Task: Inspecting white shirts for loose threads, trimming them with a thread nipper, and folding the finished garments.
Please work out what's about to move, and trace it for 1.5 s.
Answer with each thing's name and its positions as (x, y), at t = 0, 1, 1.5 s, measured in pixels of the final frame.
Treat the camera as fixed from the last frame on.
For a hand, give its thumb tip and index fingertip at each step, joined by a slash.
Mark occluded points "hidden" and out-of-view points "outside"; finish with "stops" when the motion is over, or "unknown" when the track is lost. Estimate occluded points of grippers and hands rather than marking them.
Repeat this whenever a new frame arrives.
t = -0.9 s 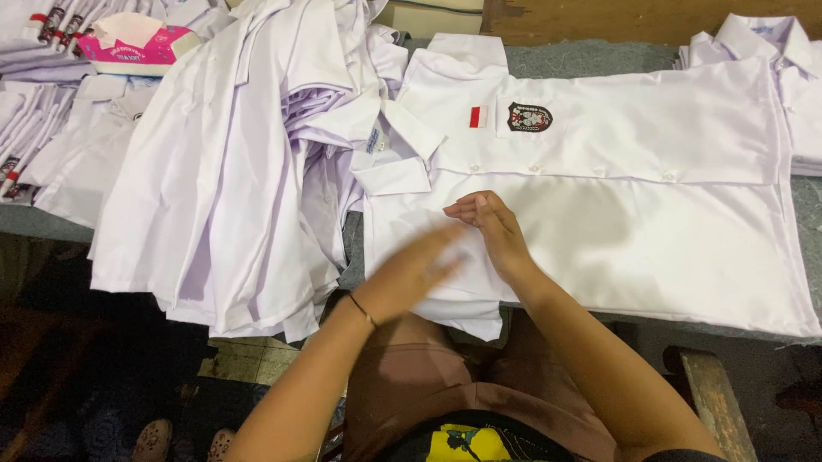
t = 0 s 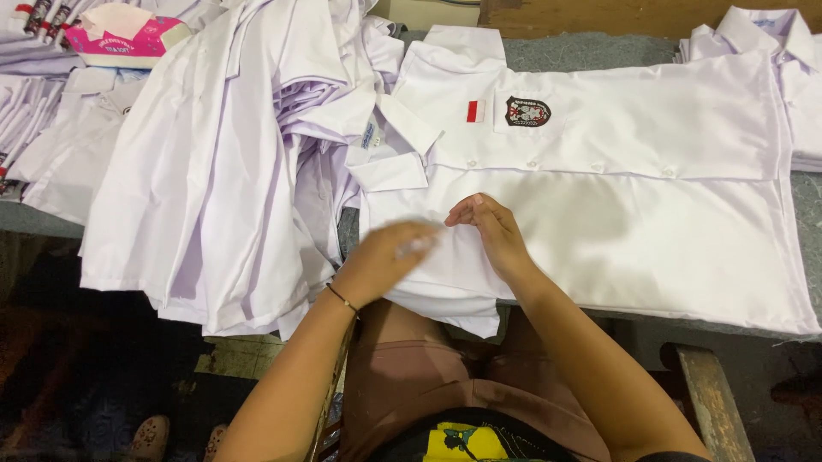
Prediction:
left hand: (433, 247)/(441, 231) (385, 226)/(390, 243) (425, 265)/(429, 272)

